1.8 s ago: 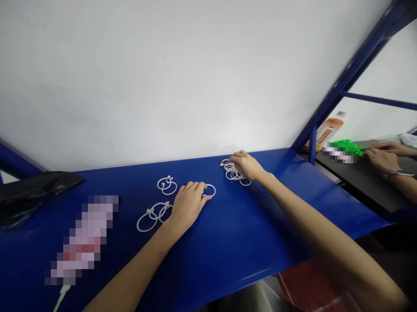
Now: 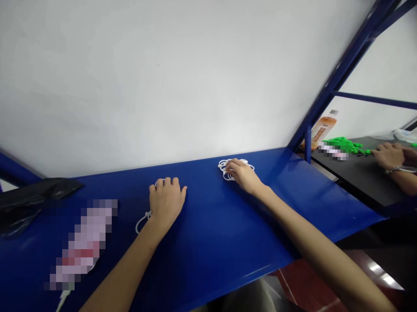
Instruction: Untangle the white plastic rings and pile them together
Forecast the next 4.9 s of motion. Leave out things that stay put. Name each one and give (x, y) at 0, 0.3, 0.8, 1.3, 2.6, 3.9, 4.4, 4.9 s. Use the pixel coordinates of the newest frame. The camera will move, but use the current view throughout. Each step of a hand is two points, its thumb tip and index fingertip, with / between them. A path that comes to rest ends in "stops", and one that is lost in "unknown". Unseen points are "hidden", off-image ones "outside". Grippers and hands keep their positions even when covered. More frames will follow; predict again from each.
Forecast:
white plastic ring: (229, 175) (222, 167) (220, 168) (217, 172) stops
white plastic ring: hidden hidden hidden (203, 187) (216, 199) (211, 208) (216, 191) (215, 184)
white plastic ring: (162, 185) (162, 185) (162, 185) (162, 185) (162, 185) (162, 185) (162, 185) (182, 185)
left hand: (184, 186)/(177, 185) (183, 190)/(186, 187) (184, 190)/(184, 188) (202, 188)/(206, 183) (210, 192)/(212, 188) (210, 195)/(208, 198) (213, 199)/(213, 202) (203, 192)/(205, 188)
right hand: (228, 170)/(226, 172) (223, 168)/(222, 169) (222, 172)/(221, 168) (212, 194)/(206, 182) (212, 193)/(211, 197) (212, 201)/(211, 205) (218, 187)/(214, 187) (222, 184)/(220, 183)

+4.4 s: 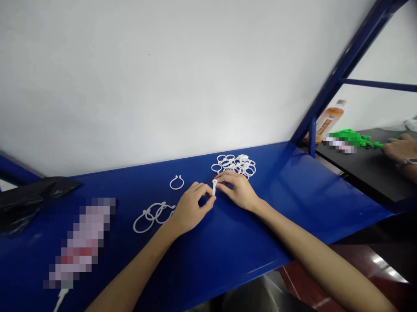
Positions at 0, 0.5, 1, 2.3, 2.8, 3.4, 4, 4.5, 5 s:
white plastic ring: (214, 188) (214, 180) (220, 172) (221, 172) (221, 172) (221, 172) hidden hidden hidden
white plastic ring: (177, 183) (176, 183) (185, 183) (213, 202) (212, 189) (211, 192) (229, 174) stops
white plastic ring: (164, 214) (164, 214) (164, 214) (164, 214) (164, 214) (164, 214) hidden hidden (185, 213)
left hand: (212, 196)/(211, 200) (202, 189)/(203, 185) (185, 188)/(181, 178) (207, 191)/(207, 195) (212, 192)/(209, 195) (214, 198)/(211, 199) (184, 194)/(183, 188) (175, 203)/(178, 198) (189, 198)/(190, 197)
right hand: (217, 183)/(213, 184) (222, 181)/(219, 180) (226, 173)/(224, 171) (213, 194)/(212, 200) (214, 188)/(215, 189) (218, 193)/(214, 195) (236, 175)/(231, 177) (235, 176)/(231, 176) (224, 183)/(220, 184)

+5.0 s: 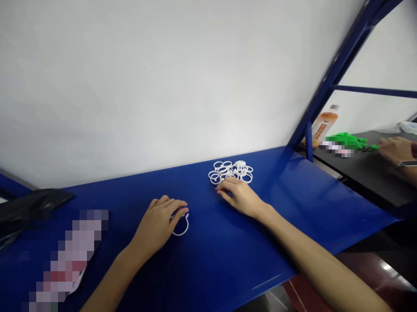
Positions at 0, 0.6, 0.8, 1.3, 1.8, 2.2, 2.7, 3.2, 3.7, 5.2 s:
white plastic ring: (180, 224) (196, 216) (198, 213) (203, 227) (211, 201) (215, 198) (222, 189) (222, 189) (222, 189) hidden
white plastic ring: hidden hidden (191, 219) (201, 236) (204, 216) (201, 209) (196, 213) (197, 209) (202, 212) (208, 209)
white plastic ring: hidden (181, 219) (181, 221) (191, 239) (202, 233) (201, 222) stops
left hand: (184, 209)/(186, 207) (192, 208)/(191, 208) (195, 209)/(191, 208) (197, 216)/(193, 223) (202, 221)/(202, 214) (196, 214)/(200, 215) (199, 216)/(197, 209) (198, 215)/(196, 206) (205, 222)/(199, 220) (199, 210)/(197, 203)
right hand: (220, 191)/(217, 192) (201, 218)/(202, 214) (204, 211)/(203, 211) (203, 218)/(200, 225) (212, 197)/(212, 198) (217, 192)/(217, 195) (240, 179)/(242, 182) (235, 179)/(239, 184) (204, 207)/(206, 214) (209, 201)/(204, 203)

